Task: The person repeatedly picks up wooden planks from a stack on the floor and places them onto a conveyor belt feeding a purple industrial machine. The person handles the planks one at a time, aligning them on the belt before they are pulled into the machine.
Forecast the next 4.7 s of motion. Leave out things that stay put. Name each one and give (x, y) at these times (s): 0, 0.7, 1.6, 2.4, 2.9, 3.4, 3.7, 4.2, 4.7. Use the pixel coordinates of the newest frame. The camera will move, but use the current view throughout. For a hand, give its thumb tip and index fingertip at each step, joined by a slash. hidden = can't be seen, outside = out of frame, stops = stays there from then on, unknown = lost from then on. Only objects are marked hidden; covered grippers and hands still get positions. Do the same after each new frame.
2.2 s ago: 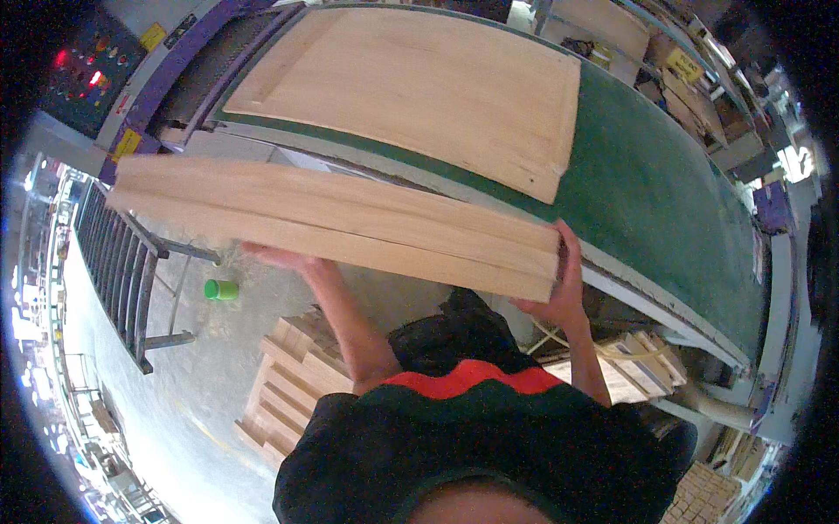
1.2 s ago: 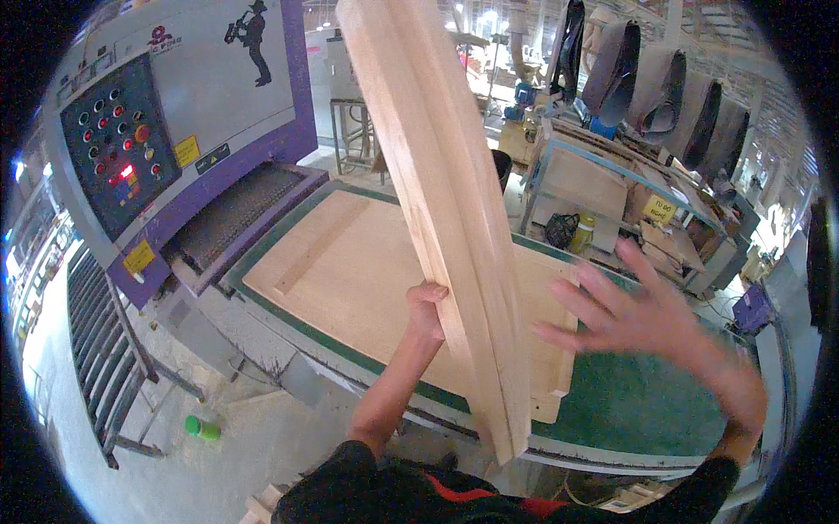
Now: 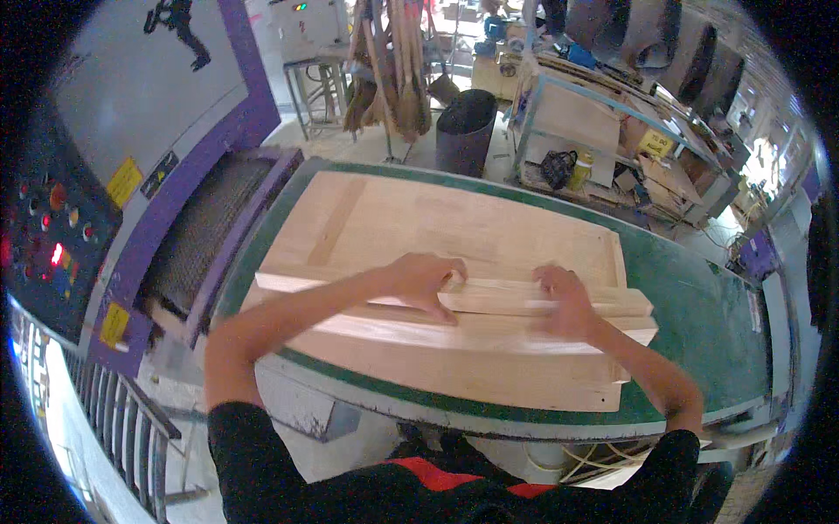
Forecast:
bundle of wooden planks: (472, 312) (452, 315) (407, 282) (391, 298) (391, 291) (378, 284) (384, 287) (389, 276) (421, 239)
left hand: (449, 331)/(456, 278) (420, 287)/(421, 251) (344, 225)/(340, 215) (283, 285)/(281, 285) (289, 281)/(289, 269) (271, 313)/(271, 294) (276, 318)/(272, 294) (282, 281)/(270, 272) (314, 264)/(279, 224)
right hand: (532, 319)/(545, 257) (542, 307)/(540, 274) (560, 280)/(560, 249) (599, 304)/(613, 303) (599, 339)/(603, 314) (588, 362)/(599, 328) (577, 379)/(583, 346) (573, 353)/(592, 307) (568, 315)/(597, 266)

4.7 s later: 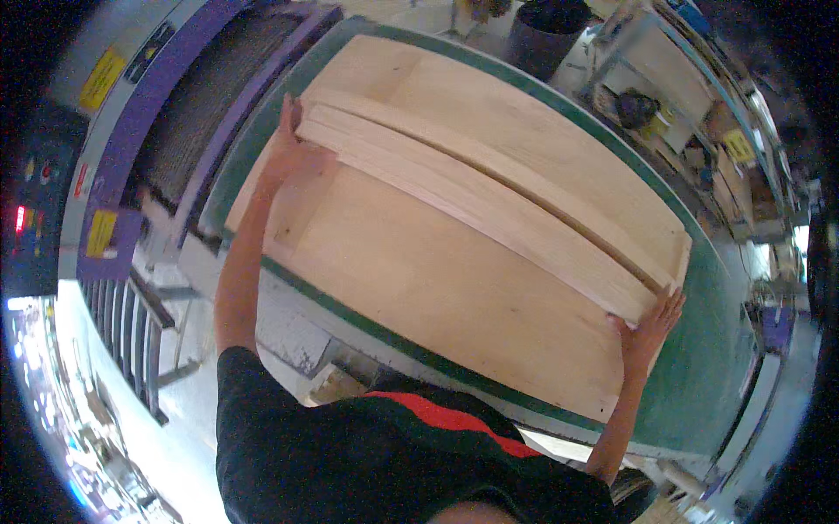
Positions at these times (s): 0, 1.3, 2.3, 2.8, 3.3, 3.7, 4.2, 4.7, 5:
bundle of wooden planks: (498, 190) (521, 120) hidden hidden hidden (534, 133) stops
bundle of wooden planks: hidden hidden (409, 511) (404, 511) (402, 512) (316, 520) outside (458, 418) (514, 253)
left hand: (334, 155)/(296, 98) (361, 108)/(325, 76) (466, 523)/(464, 523) outside/(425, 519) outside/(385, 518) outside outside (495, 470)/(489, 413) (494, 293)/(529, 239)
right hand: (614, 314)/(668, 286) (639, 252)/(668, 220) (441, 490)/(441, 476) (432, 502)/(425, 486) (470, 502)/(450, 503) (475, 496)/(467, 485) outside (583, 426)/(595, 409) (603, 344)/(626, 305)

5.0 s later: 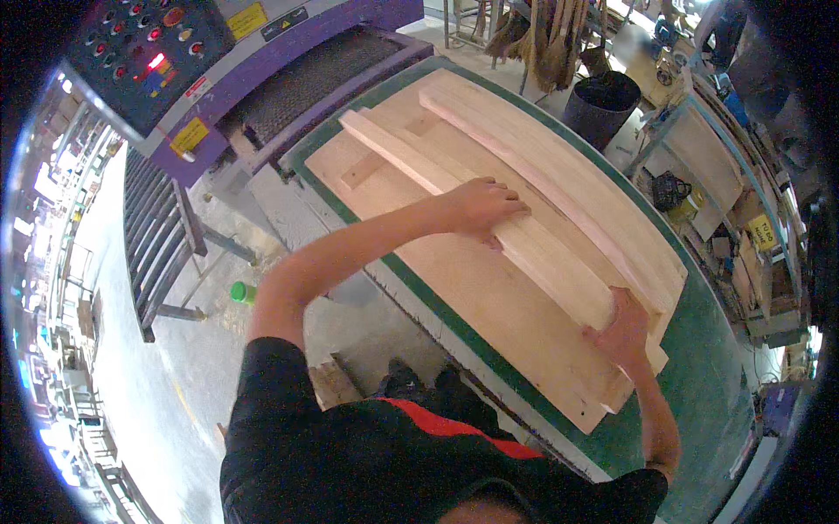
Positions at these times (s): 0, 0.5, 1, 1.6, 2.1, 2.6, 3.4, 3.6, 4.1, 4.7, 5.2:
bundle of wooden planks: (518, 236) (509, 221) (501, 223) (465, 250) (498, 221) (506, 216) (538, 194) stops
left hand: (494, 251)/(527, 211) (390, 143)/(378, 102) (390, 142)/(400, 108) (367, 133)/(370, 134) (387, 101)/(377, 119) (373, 96)/(399, 108) (436, 62)/(448, 70) (365, 72)/(370, 72) (335, 497)/(341, 496) outside outside
right hand: (588, 330)/(610, 292) (591, 337)/(609, 334) (611, 317)/(649, 299) (608, 345)/(622, 312) (572, 303)/(602, 272) (595, 297)/(602, 297) (621, 350)/(628, 348) (559, 270)/(562, 263) (308, 429)/(308, 426) (401, 491)/(411, 492) (399, 496)/(405, 500)

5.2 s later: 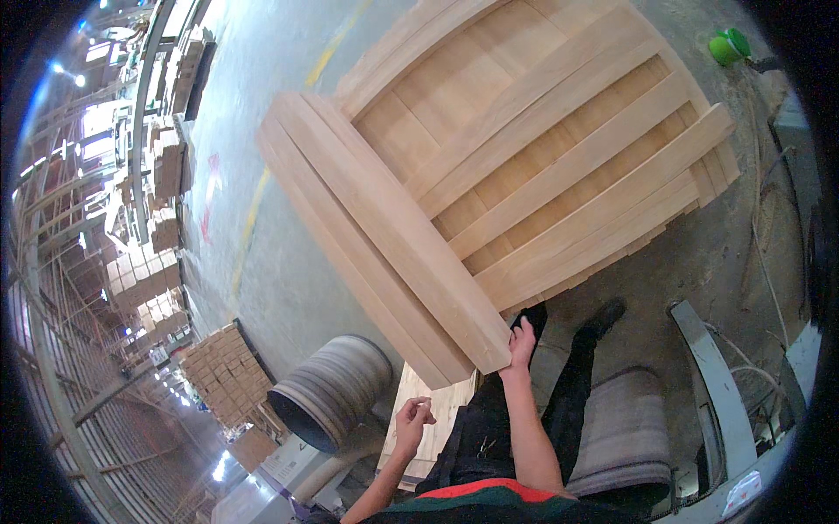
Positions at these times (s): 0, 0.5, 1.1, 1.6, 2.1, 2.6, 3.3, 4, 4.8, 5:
bundle of wooden planks: (400, 229) (403, 231) (401, 236) (436, 284) (451, 315) (525, 293) hidden hidden hidden hidden
left hand: (427, 404)/(430, 402) (440, 408)/(444, 404) (442, 378)/(443, 372) (462, 351)/(485, 337) (418, 336)/(438, 306) (508, 367)/(553, 313) unknown
right hand: (525, 318)/(506, 313) (505, 330)/(486, 330) (513, 331)/(491, 330) (567, 375)/(546, 376) (571, 406)/(547, 401) (629, 479)/(621, 456) outside outside outside outside

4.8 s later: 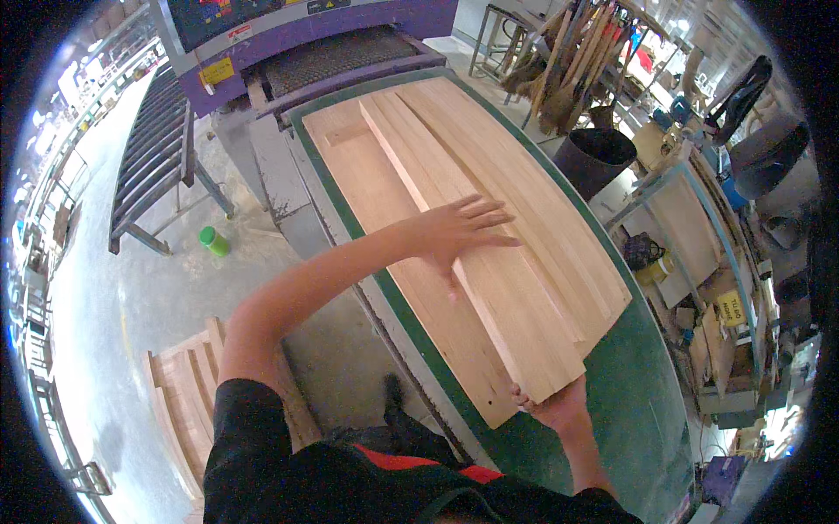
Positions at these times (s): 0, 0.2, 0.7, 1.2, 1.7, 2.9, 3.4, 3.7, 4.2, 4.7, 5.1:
bundle of wooden planks: (475, 249) (483, 244) (450, 203) stops
bundle of wooden planks: hidden hidden hidden hidden (264, 487) (252, 488) (254, 492) (267, 480) (266, 453) (179, 336) (238, 206)
left hand: (462, 287)/(518, 230) (472, 268)/(533, 235) (480, 246)/(522, 212) (259, 359)/(242, 349) (313, 494)/(321, 491) (342, 487)/(350, 481) (335, 492)/(343, 487) (299, 490)/(309, 473) (253, 478)/(248, 451) (166, 407)/(184, 363) (187, 296)/(245, 262)
right hand: (566, 354)/(524, 357) (591, 342)/(549, 342) (616, 385)/(579, 383) (452, 392)/(446, 386) (308, 462)/(311, 449) (310, 481)/(290, 463) (316, 484)/(301, 472) (320, 476)/(306, 456) (344, 464)/(330, 443) (344, 439)/(322, 409) (358, 418)/(346, 371)

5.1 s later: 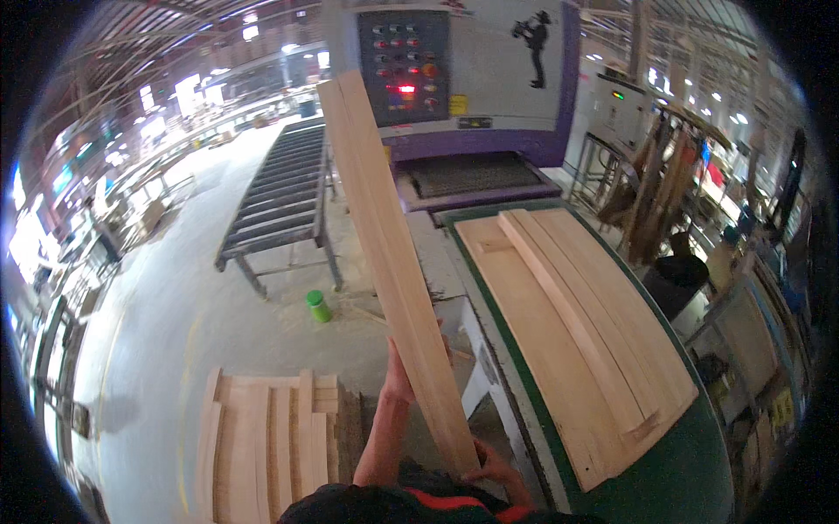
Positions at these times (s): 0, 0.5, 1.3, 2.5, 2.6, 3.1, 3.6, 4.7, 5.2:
bundle of wooden planks: (400, 282) (475, 293) (533, 323) (513, 326) (511, 361) (516, 368) stops
left hand: (380, 332)/(438, 322) (451, 276)/(493, 281) (504, 289)/(510, 309) (506, 204)/(522, 226) (503, 200)/(520, 222) (497, 195)/(515, 214) (497, 200)/(516, 222) (561, 207)/(569, 217) (534, 199)/(541, 206)
right hand: (463, 480)/(461, 440) (477, 448)/(499, 419) (609, 429)/(634, 409) (598, 457)/(600, 459) (594, 465)/(598, 467) (604, 474)/(605, 483) (610, 464)/(604, 470) outside outside

